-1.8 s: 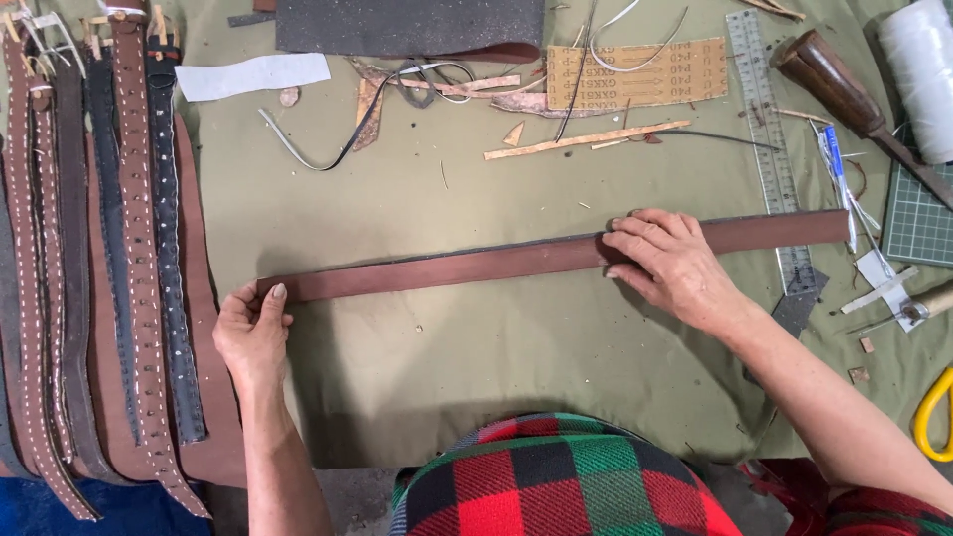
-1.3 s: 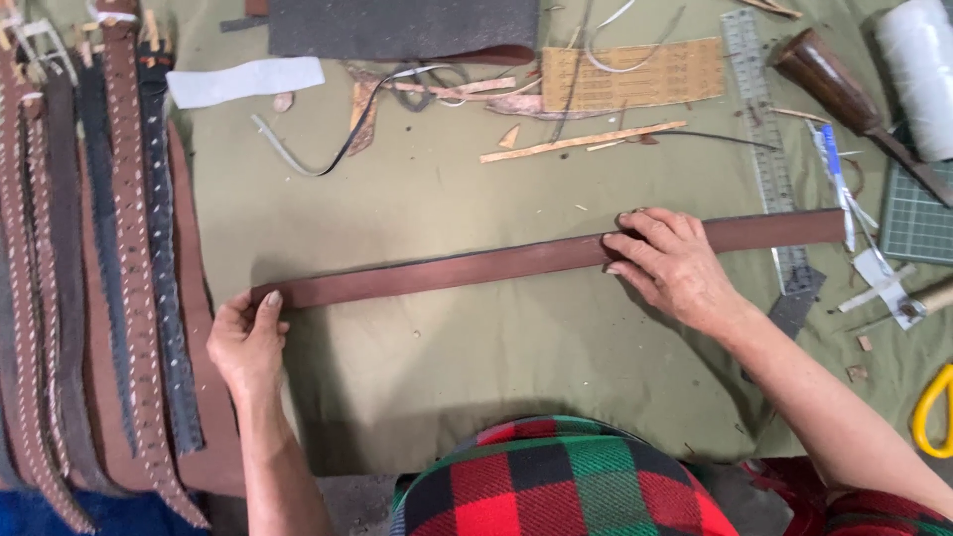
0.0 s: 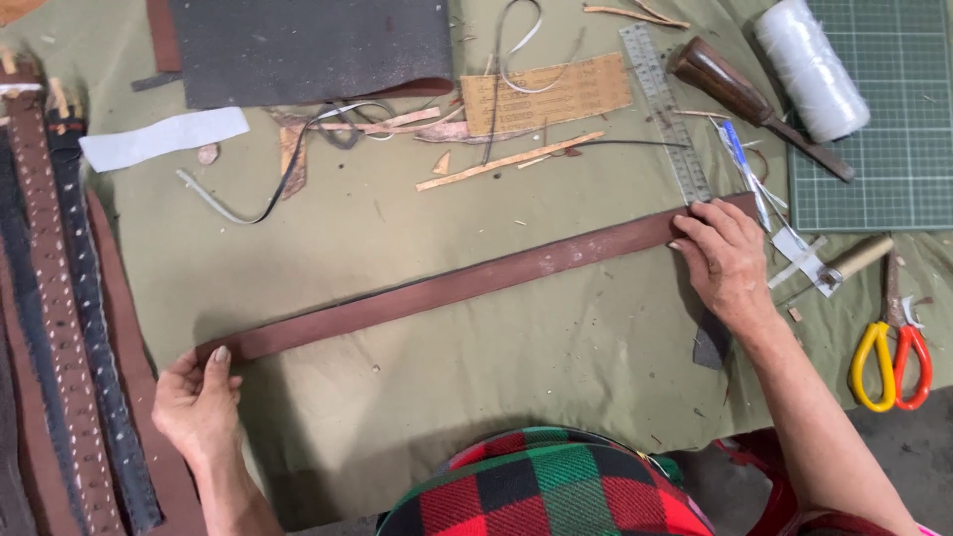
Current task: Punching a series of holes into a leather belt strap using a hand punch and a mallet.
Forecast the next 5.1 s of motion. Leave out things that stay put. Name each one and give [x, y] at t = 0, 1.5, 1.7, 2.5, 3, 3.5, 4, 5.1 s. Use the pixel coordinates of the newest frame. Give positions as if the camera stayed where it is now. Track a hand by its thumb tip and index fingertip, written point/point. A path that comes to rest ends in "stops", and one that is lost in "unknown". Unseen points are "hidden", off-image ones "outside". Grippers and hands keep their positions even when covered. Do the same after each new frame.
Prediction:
plain brown leather strap: [479, 278] [491, 277] [494, 274] [491, 269] [490, 274] [493, 273] [498, 274] [513, 273]
awl with light wooden handle: [846, 266] [846, 266] [846, 266] [846, 266] [861, 253] [870, 275] [692, 220] [668, 221]
left hand: [219, 350]/[202, 351] [230, 357]/[203, 343] [422, 352]/[399, 311] [459, 341]/[433, 296] [460, 342]/[434, 299] [461, 343]/[433, 300] [440, 335]/[423, 307] [366, 321]/[350, 314]
right hand: [676, 235]/[678, 220] [680, 234]/[681, 219] [679, 234]/[680, 218] [731, 232]/[739, 208] [839, 246]/[893, 240] [879, 246]/[873, 247] [675, 236]/[692, 209] [665, 242]/[676, 231]

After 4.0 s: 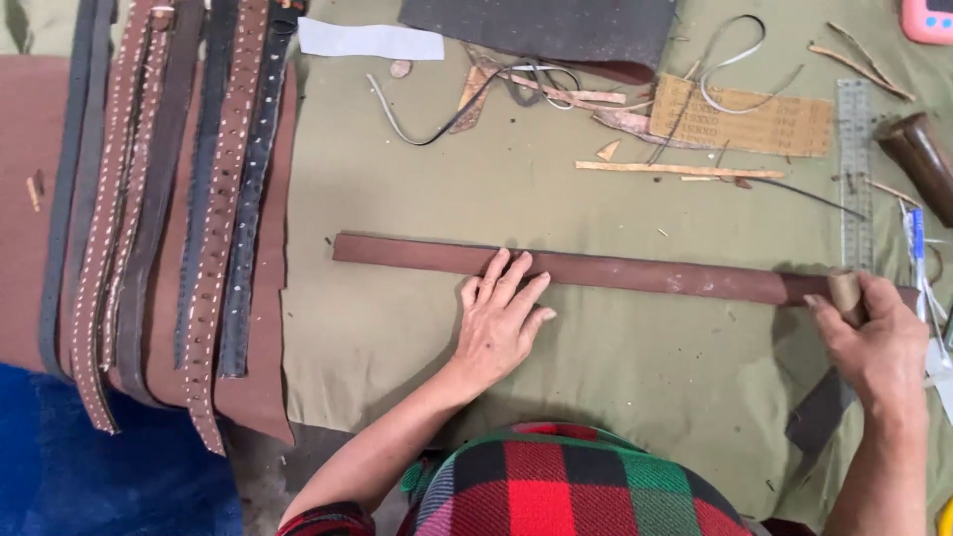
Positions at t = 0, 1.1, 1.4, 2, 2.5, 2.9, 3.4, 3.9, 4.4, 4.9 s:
plain brown leather strap: [618, 274] [630, 279] [620, 284] [443, 215] [448, 216] [456, 217] [456, 216] [456, 215] [453, 212] [447, 213]
awl with light wooden handle: [844, 295] [813, 287] [810, 296] [669, 206] [756, 237] [746, 238] [729, 236] [730, 234] [799, 236] [843, 228]
left hand: [549, 308]/[545, 277] [476, 271]/[466, 259] [460, 289]/[449, 271] [312, 187]/[287, 143] [660, 245]/[665, 216] [661, 248]/[665, 232] [664, 246]/[671, 224] [678, 257]/[680, 223] stops
right hand: [814, 304]/[843, 284] [798, 307]/[813, 300] [782, 317]/[796, 307] [656, 224]/[667, 205] [732, 248]/[745, 238] [719, 251]/[733, 235] [700, 249]/[716, 236] [701, 247]/[723, 239] [776, 214]/[767, 223] [814, 205]/[837, 204]

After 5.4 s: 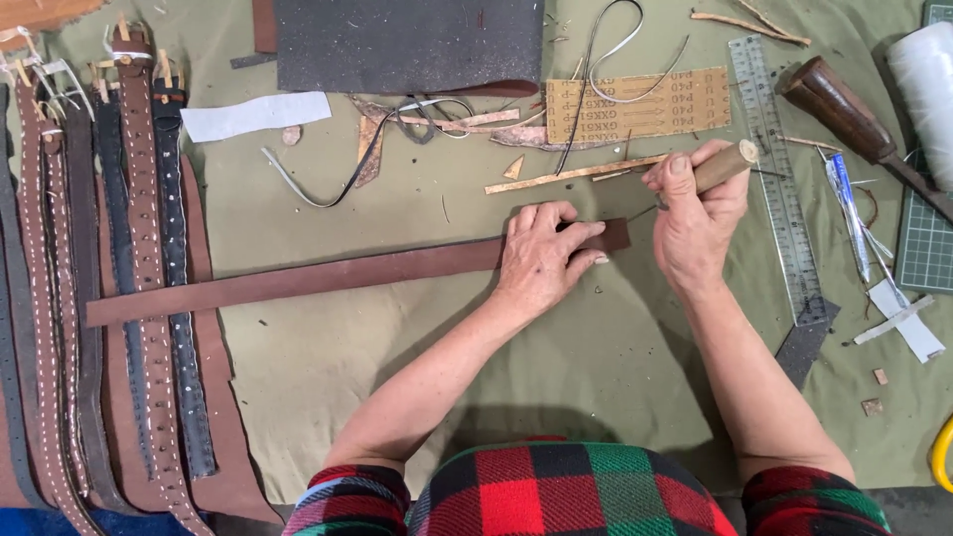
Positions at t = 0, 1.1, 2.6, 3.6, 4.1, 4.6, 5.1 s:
awl with light wooden handle: [700, 177] [693, 180] [694, 174] [685, 203] [675, 191] [715, 213] [733, 230]
left hand: [596, 257]/[599, 229] [595, 257]/[598, 229] [597, 256]/[599, 228] [723, 230]/[724, 192] [709, 217]/[688, 196] [748, 240]/[734, 216] [757, 254]/[739, 225]
right hand: [679, 155]/[694, 157] [667, 157]/[682, 163] [666, 154]/[680, 159] [655, 202]/[656, 183] [702, 236]/[714, 219] outside/[398, 535] outside

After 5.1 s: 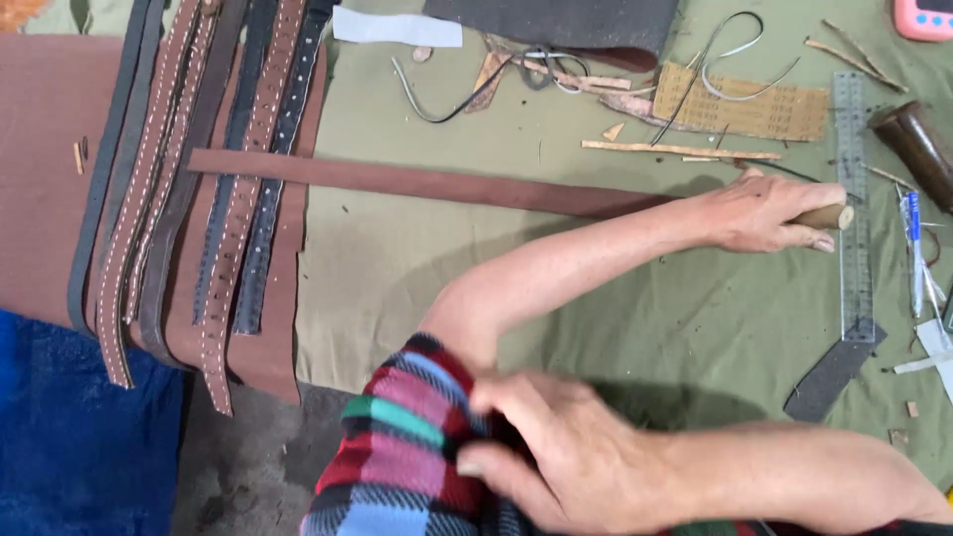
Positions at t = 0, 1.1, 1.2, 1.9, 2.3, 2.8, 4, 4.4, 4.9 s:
awl with light wooden handle: [813, 217] [806, 185] [802, 181] [754, 148] [715, 162] [734, 164] [743, 145] [749, 157] [740, 158]
chisel with thick dark wooden handle: [920, 152] [920, 152] [920, 152] [920, 152] [920, 152] [920, 152] outside [926, 139] [843, 162]
left hand: [832, 243]/[820, 214] [834, 213]/[821, 196] [824, 207]/[819, 195] [789, 172]/[777, 164] [731, 194]/[736, 181] [754, 187]/[755, 171] [776, 167]/[750, 164] [775, 180]/[754, 172] [764, 181]/[719, 177]
right hand: [464, 441]/[478, 400] [464, 424]/[493, 391] [468, 425]/[491, 392] [612, 275]/[618, 270] [743, 123]/[738, 122] [776, 174]/[807, 134] [946, 187]/outside [886, 168]/[952, 110] [806, 200]/[835, 130]

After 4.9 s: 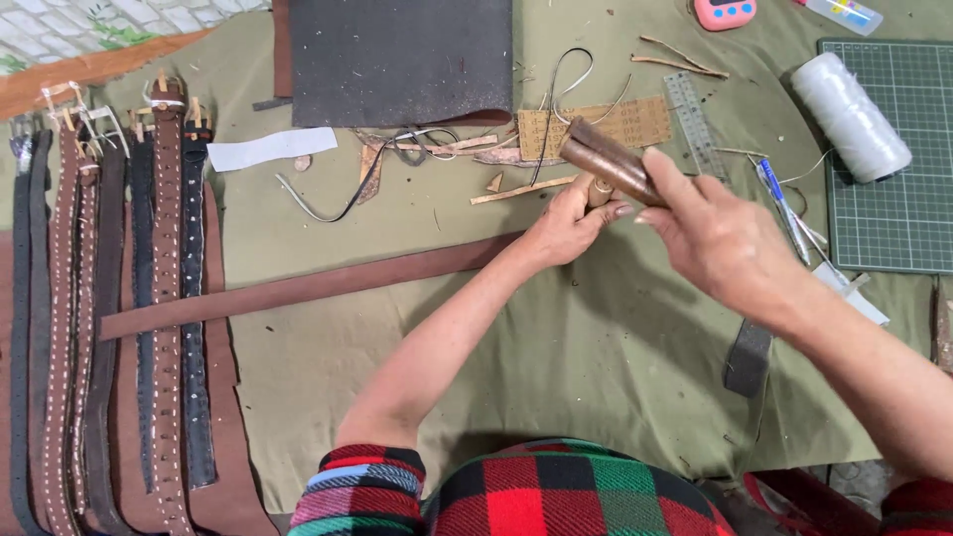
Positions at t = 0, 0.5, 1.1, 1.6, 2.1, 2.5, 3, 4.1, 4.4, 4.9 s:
awl with light wooden handle: [599, 194] [596, 203] [596, 191] [589, 198] [617, 201] [641, 200] [583, 270] [638, 222] [650, 208] [636, 223]
chisel with thick dark wooden handle: [663, 191] [649, 201] [687, 157] [677, 186] stops
left hand: [624, 208]/[588, 213] [611, 211]/[624, 206] [626, 211]/[612, 204] [605, 219]/[605, 193] [566, 251]/[572, 228] [566, 253]/[570, 228] [562, 265]/[570, 232] [564, 254]/[569, 231] stops
right hand: [653, 224]/[649, 163] [637, 239]/[636, 171] [671, 185]/[689, 133] [593, 217]/[597, 169] [609, 202]/[625, 174] [671, 174]/[680, 168] [609, 297]/[564, 292] [651, 236]/[651, 211] [671, 196]/[676, 199] [614, 228]/[630, 214]

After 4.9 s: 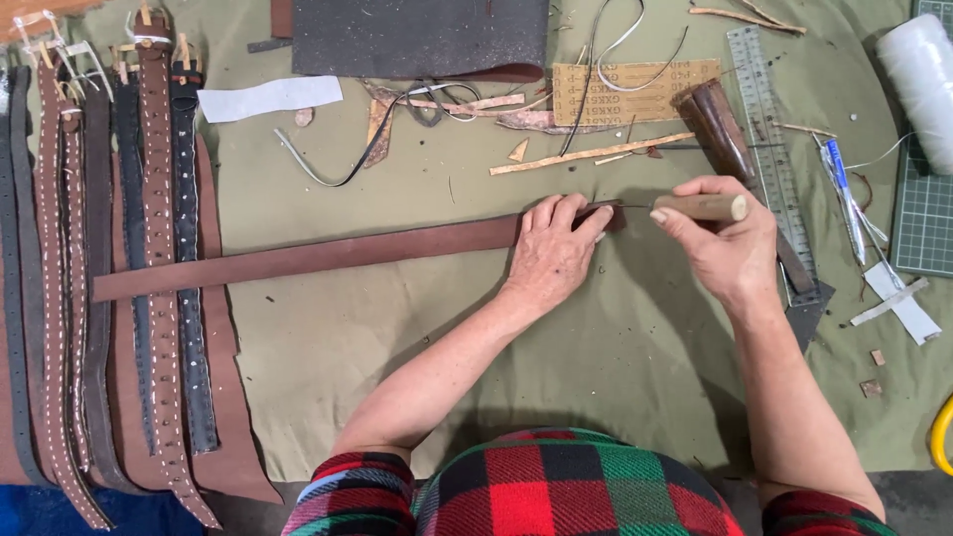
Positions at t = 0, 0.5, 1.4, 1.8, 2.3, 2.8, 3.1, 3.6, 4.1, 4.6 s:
awl with light wooden handle: [683, 207] [699, 194] [690, 216] [700, 189] [697, 185] [658, 228] [670, 209] [667, 224] [663, 252] [656, 271]
left hand: [592, 234]/[606, 211] [593, 233]/[605, 211] [594, 234]/[605, 212] [595, 235]/[605, 212] [594, 234]/[606, 213] [593, 235]/[606, 210] [605, 233]/[601, 212] [608, 220]/[610, 203] stops
right hand: [657, 212]/[678, 196] [692, 203]/[713, 185] [678, 234]/[689, 222] [711, 184]/[735, 168] [702, 171]/[733, 167] [647, 245]/[654, 222] [656, 225]/[669, 200] [646, 240]/[650, 224] [657, 277]/[647, 235] [660, 280]/[647, 259]

